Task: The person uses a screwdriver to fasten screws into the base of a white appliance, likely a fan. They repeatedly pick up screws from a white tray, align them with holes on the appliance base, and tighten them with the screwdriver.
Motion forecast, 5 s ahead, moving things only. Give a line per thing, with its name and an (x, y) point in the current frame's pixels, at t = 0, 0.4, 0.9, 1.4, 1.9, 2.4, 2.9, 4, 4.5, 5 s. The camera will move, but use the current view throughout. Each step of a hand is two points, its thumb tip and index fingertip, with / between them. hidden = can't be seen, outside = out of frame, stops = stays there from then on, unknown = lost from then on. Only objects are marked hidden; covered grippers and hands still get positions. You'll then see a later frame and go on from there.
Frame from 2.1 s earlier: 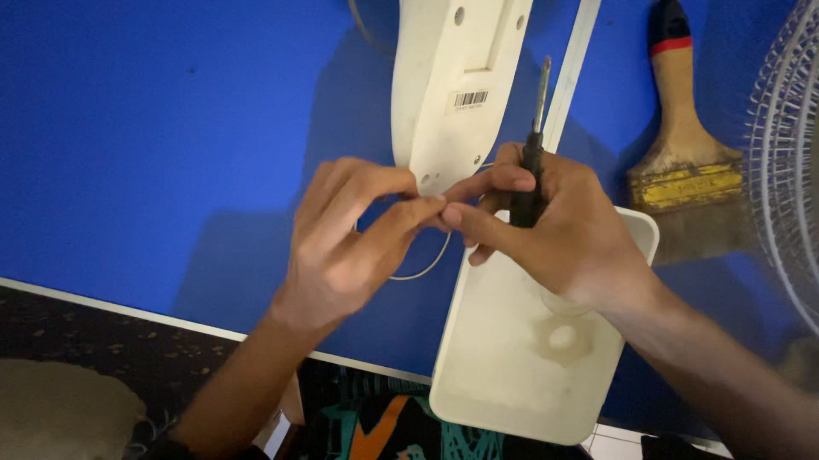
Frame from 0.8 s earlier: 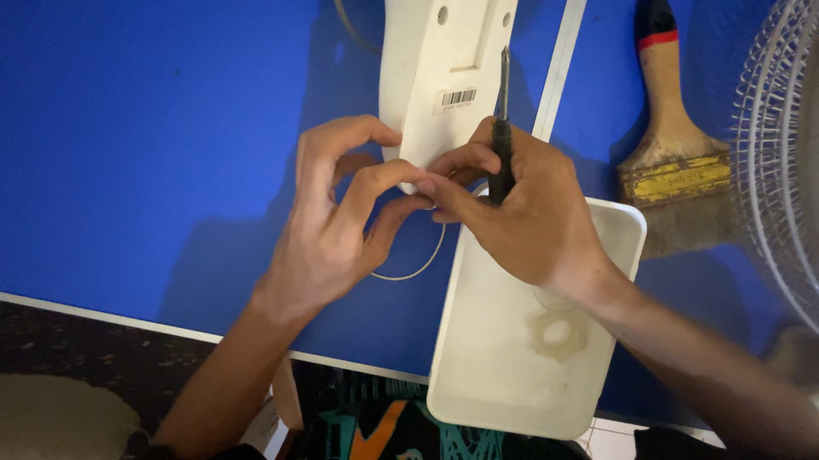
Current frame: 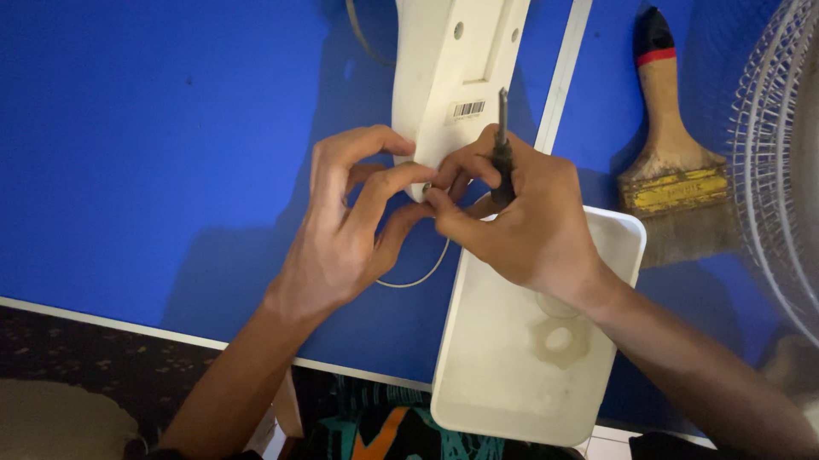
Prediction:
black-handled screwdriver: (502, 151) (487, 176) (479, 173) (491, 174) (488, 174) (501, 172) (499, 169) (483, 176) (501, 163) (519, 152)
left hand: (427, 203)/(430, 169) (425, 205)/(429, 168) (423, 208)/(427, 169) (424, 208)/(424, 172) (424, 208)/(424, 172) (429, 207)/(424, 169) (429, 208)/(425, 170) (427, 207)/(428, 169) (426, 205)/(421, 169) (427, 201)/(378, 110)
right hand: (431, 200)/(449, 182) (434, 208)/(461, 189) (428, 208)/(470, 206) (429, 210)/(443, 188) (429, 208)/(444, 186) (435, 199)/(452, 176) (428, 203)/(450, 187) (435, 205)/(457, 189) (440, 204)/(460, 178) (446, 201)/(499, 197)

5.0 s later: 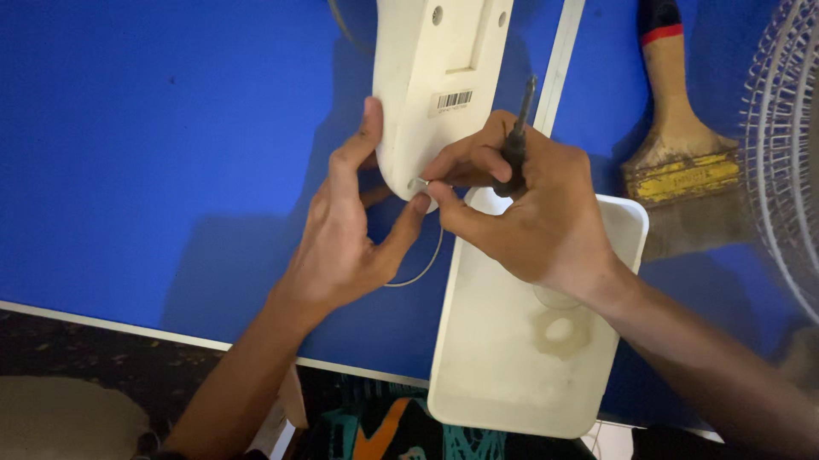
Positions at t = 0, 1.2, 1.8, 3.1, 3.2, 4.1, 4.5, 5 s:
black-handled screwdriver: (516, 142) (504, 119) (491, 133) (487, 211) (483, 211) (481, 220) (487, 215) (489, 209)
small metal screw: (422, 181) (413, 185) (417, 185) (419, 183) (419, 183) (404, 183) hidden hidden
left hand: (423, 196)/(366, 103) (425, 198)/(372, 105) (426, 202)/(373, 104) (427, 194)/(376, 99) (426, 195)/(373, 100) (418, 193)/(392, 155) (410, 184)/(409, 168) (413, 184)/(409, 166)
right hand: (441, 196)/(495, 190) (431, 191)/(487, 168) (431, 192)/(469, 180) (499, 237)/(495, 205) (495, 239)/(490, 204) (487, 251)/(512, 194) (485, 248)/(496, 201) (483, 239)/(500, 203)

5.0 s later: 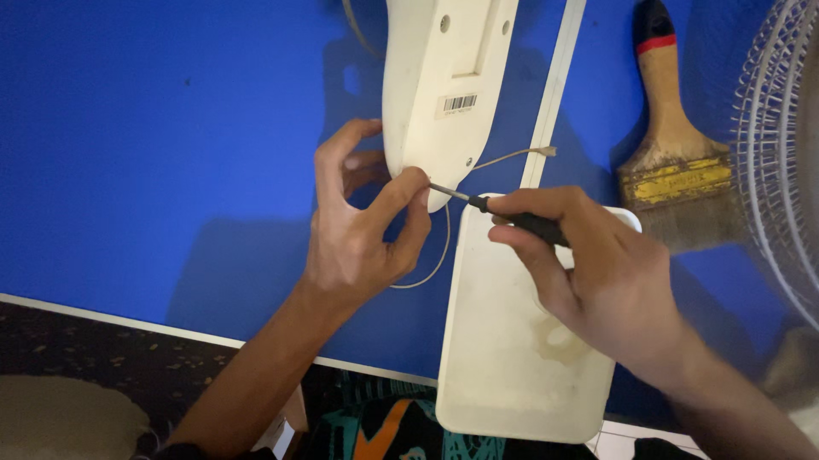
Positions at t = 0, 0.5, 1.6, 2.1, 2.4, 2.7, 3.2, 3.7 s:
black-handled screwdriver: (499, 211) (500, 217) (503, 207) (508, 196) (497, 199) (494, 207) (497, 228) (497, 230)
left hand: (424, 187)/(422, 170) (419, 188)/(417, 172) (422, 188)/(417, 170) (422, 187)/(415, 149) (427, 187)/(421, 150) (424, 187)/(421, 158) (424, 186)/(421, 172) (425, 185)/(426, 169)
right hand: (493, 240)/(510, 206) (513, 265)/(534, 210) (532, 239)/(552, 204) (518, 219)/(539, 185) (557, 221)/(518, 190) (543, 229)/(514, 200) (483, 257)/(554, 249) (516, 268)/(532, 222)

